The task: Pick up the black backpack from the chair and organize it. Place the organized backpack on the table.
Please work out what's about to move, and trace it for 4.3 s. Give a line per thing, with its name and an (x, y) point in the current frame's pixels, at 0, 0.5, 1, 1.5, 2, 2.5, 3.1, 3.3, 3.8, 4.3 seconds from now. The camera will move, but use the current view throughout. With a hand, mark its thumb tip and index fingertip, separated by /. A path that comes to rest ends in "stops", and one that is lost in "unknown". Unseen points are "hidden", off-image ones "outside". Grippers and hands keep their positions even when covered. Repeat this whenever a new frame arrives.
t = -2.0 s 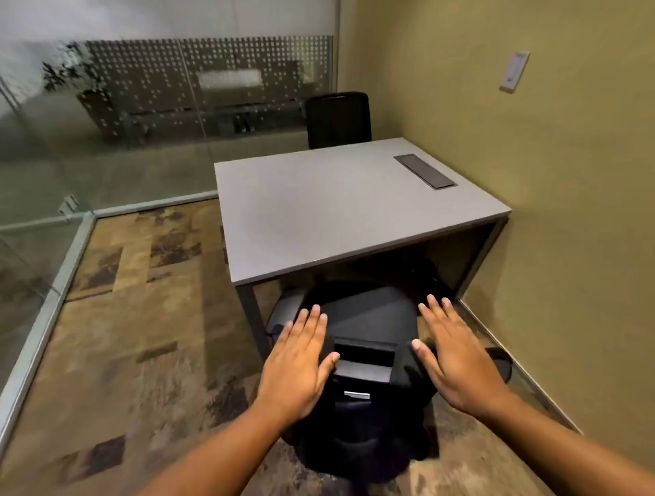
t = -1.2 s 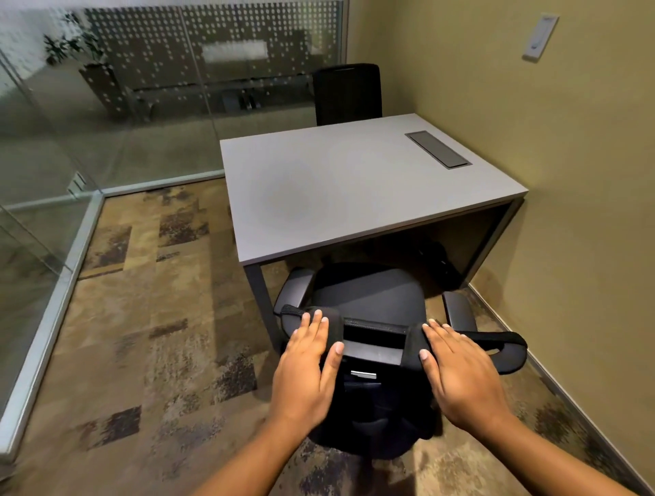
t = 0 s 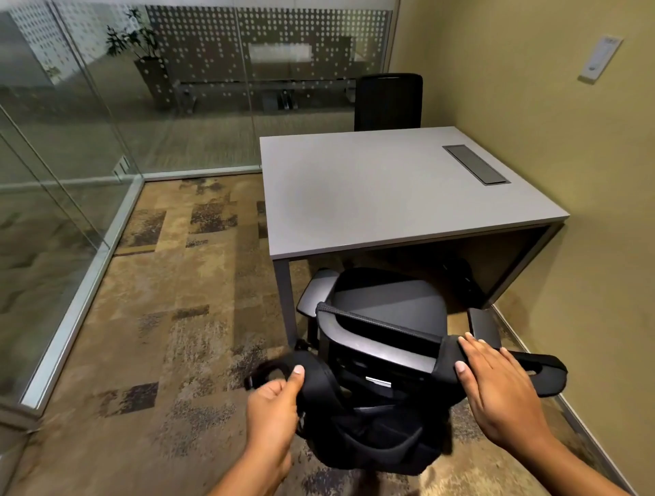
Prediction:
black backpack: (370, 428) (429, 463) outside outside outside outside outside outside outside outside
left hand: (302, 367)/(297, 393) (420, 405)/(377, 423) (591, 445)/(524, 450) outside/(653, 455) (635, 370)/(614, 348) outside outside outside outside outside
right hand: (461, 362)/(461, 339) (469, 423)/(473, 372) (556, 471)/(549, 413) outside/(636, 466) outside outside outside outside outside outside

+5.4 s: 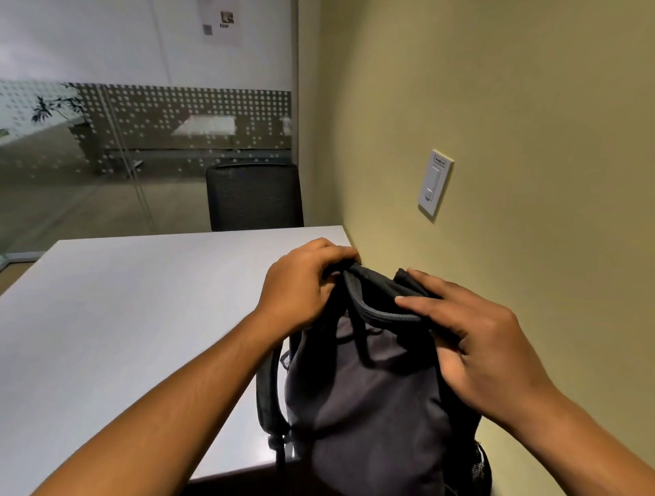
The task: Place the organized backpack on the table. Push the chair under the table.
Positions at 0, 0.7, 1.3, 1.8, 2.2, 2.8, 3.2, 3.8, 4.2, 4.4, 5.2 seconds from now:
black backpack: (377, 399) (372, 249) (383, 274) (365, 300) (367, 284) (361, 288) outside stops
left hand: (333, 277)/(358, 256) (374, 212)/(374, 209) (374, 348)/(350, 320) (359, 382)/(330, 369) (358, 358)/(335, 342) (344, 377)/(326, 351) (330, 441)/(305, 405) outside outside outside unknown
right hand: (438, 335)/(399, 297) (433, 279)/(417, 249) (391, 330)/(380, 306) (391, 370)/(387, 348) (388, 355)/(386, 334) (384, 356)/(381, 330) (383, 418)/(388, 371) outside outside outside unknown

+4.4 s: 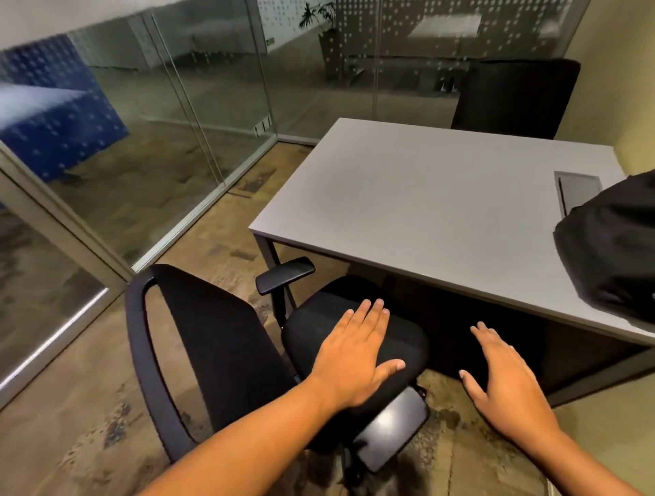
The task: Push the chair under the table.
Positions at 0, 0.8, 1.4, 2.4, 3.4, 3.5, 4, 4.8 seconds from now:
black office chair with armrests: (292, 368) (292, 368) (292, 368) (235, 329) (287, 328) (296, 328) (310, 332) (339, 303)
left hand: (402, 358)/(385, 306) (220, 371)/(210, 310) (147, 299)/(153, 256) (164, 302)/(190, 284) (224, 327)/(238, 306) (230, 331)/(241, 310) (241, 333)/(251, 312) (288, 272)/(297, 259)
right hand: (461, 376)/(473, 329) (334, 411)/(348, 360) (188, 324)/(220, 289) (177, 363)/(216, 349) (313, 375)/(333, 360) (322, 377)/(341, 362) (344, 379)/(356, 363) (381, 313)/(392, 305)

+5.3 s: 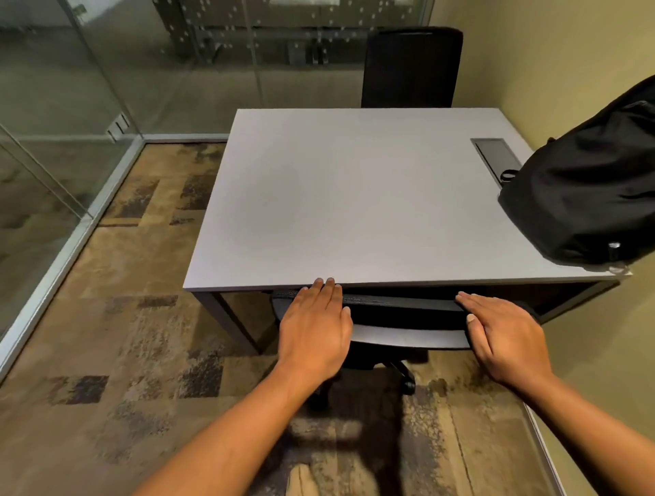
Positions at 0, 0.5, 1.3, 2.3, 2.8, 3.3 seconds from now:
black office chair with armrests: (394, 327) (414, 313) (417, 303) (411, 301) stops
left hand: (345, 305)/(336, 284) (367, 290)/(354, 277) (375, 282)/(362, 269) (370, 276)/(359, 267) (372, 275)/(361, 261) (373, 275)/(368, 256)
right hand: (470, 316)/(460, 300) (485, 293)/(472, 280) (489, 279)/(475, 269) (485, 274)/(468, 264) stops

